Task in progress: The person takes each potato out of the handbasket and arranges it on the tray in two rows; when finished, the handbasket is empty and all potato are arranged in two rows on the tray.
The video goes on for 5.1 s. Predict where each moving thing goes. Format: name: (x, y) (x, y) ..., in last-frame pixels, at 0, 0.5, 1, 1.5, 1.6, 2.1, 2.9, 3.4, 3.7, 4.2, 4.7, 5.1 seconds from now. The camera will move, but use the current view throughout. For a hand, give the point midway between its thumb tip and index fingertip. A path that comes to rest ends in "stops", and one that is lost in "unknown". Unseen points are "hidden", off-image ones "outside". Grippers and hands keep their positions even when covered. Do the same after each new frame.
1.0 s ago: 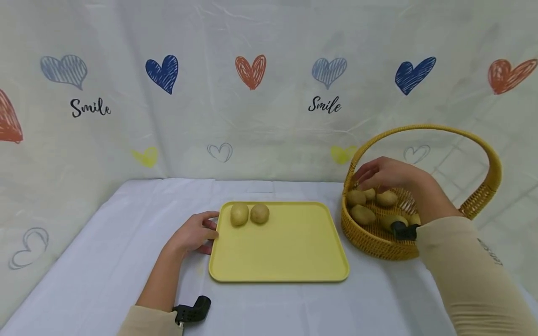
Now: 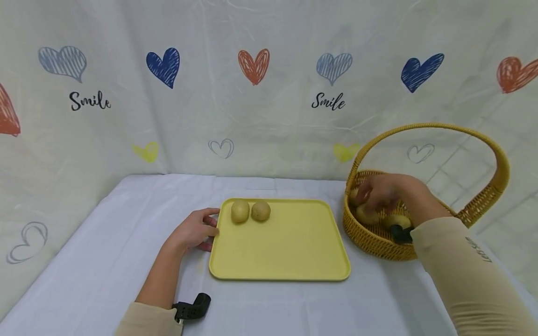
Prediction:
pale yellow potato: (367, 215) (368, 215) (369, 216) (372, 208) (372, 204) (373, 189) (376, 176) (374, 179) (368, 176) (347, 173) (319, 177) (308, 183)
right hand: (368, 208) (368, 213) (366, 215) (369, 206) (370, 202) (373, 183) (381, 166) (380, 167) (376, 166) (355, 164) (325, 170) (314, 176)

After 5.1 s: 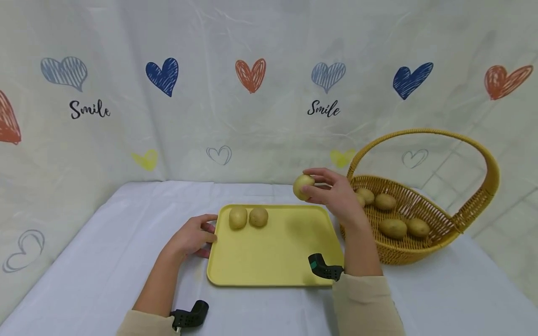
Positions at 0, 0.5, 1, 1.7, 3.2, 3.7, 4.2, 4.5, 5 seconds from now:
pale yellow potato: (304, 188) (295, 195) (287, 208) (280, 218) stops
right hand: (310, 181) (300, 189) (291, 202) (282, 212) (302, 182) (309, 179) (319, 173) (325, 171) (341, 168)

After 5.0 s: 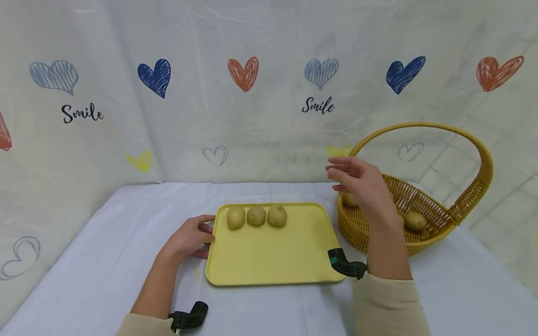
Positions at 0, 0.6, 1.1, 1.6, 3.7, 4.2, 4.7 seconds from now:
brownish potato: (381, 197) (381, 197) (381, 197) (381, 197) (379, 201) (382, 186) (385, 180)
right hand: (336, 164) (355, 164) (364, 164) (363, 166) (382, 197) (387, 181) (389, 172)

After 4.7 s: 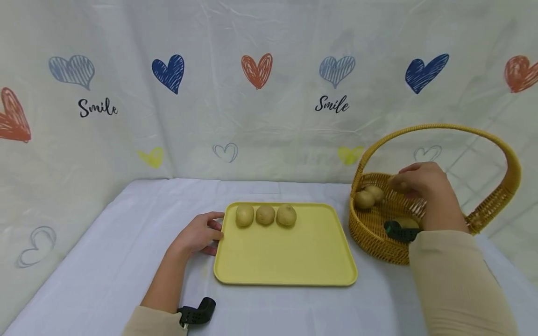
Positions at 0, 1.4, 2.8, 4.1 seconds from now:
brownish potato: (400, 183) (383, 175) (340, 183) (313, 214)
right hand: (405, 175) (391, 165) (346, 176) (315, 209)

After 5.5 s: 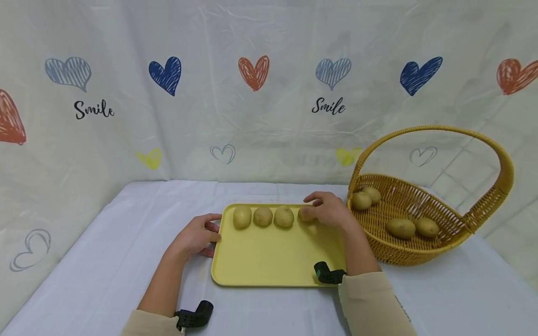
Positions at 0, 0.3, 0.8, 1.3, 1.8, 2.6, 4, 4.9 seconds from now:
right hand: (311, 206) (314, 199) (318, 189) (326, 177) (339, 170) (362, 184) (366, 194) (365, 202)

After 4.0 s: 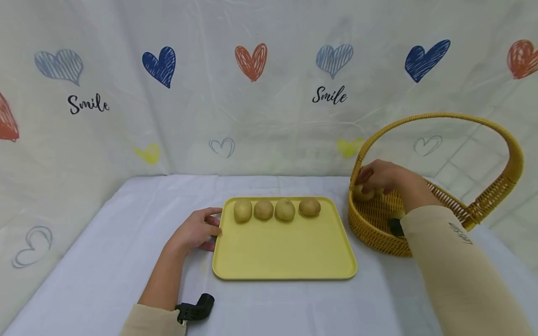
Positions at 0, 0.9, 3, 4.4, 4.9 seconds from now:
yellow potato: (363, 192) (363, 197) hidden (307, 169) (283, 181)

